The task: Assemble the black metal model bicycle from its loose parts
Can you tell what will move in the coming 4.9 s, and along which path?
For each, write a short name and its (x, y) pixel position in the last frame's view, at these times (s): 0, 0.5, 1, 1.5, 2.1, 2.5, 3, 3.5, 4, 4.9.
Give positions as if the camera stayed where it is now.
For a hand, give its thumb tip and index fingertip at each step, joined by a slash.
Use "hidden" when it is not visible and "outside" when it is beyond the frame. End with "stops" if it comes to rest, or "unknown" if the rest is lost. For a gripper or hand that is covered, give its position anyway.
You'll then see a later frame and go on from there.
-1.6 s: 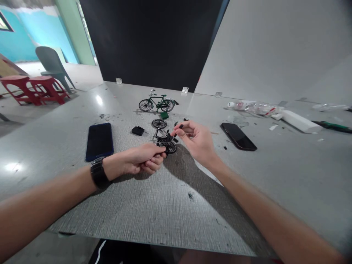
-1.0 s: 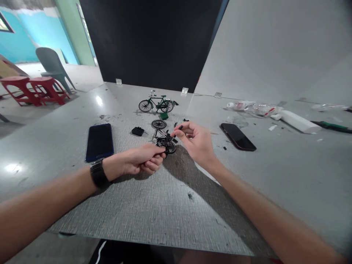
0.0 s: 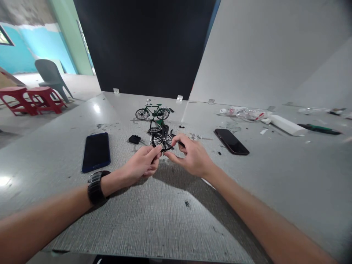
black model bicycle frame with rear wheel: (161, 139) (159, 137) (162, 136) (165, 138) (166, 134) (167, 137) (168, 140) stops
small black-handled screwdriver: (181, 144) (182, 143) (185, 141) (188, 143) (186, 144) (188, 140) (188, 143) stops
left hand: (162, 145)/(157, 158) (162, 143)/(153, 157) (164, 148)/(150, 164) (164, 153)/(153, 164) (159, 143)/(152, 155) (160, 143)/(157, 157) (159, 142)/(156, 154) (163, 147)/(159, 145) stops
right hand: (166, 152)/(173, 147) (172, 147)/(173, 141) (175, 142)/(174, 140) (176, 144)/(173, 143) (169, 146)/(170, 145) (177, 137)/(173, 136) (172, 141)/(176, 146) (172, 141)/(174, 145) (173, 140)/(175, 143) (175, 140)/(176, 143)

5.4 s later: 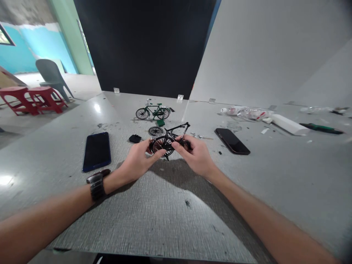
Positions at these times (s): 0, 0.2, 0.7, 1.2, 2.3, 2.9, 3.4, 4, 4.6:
left hand: (165, 150)/(162, 148) (166, 151)/(162, 149) (165, 151)/(159, 150) (165, 151)/(160, 146) (166, 160)/(154, 150) (165, 162)/(154, 147) (165, 162)/(158, 138) (163, 159)/(160, 131) (163, 157)/(156, 142)

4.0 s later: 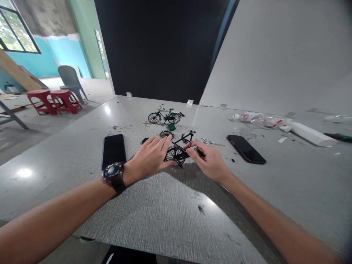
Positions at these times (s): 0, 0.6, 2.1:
left hand: (178, 164)/(174, 137) (177, 162)/(170, 146) (175, 160)/(171, 148)
right hand: (186, 149)/(186, 150) (187, 149)/(186, 150) (188, 148)/(184, 143)

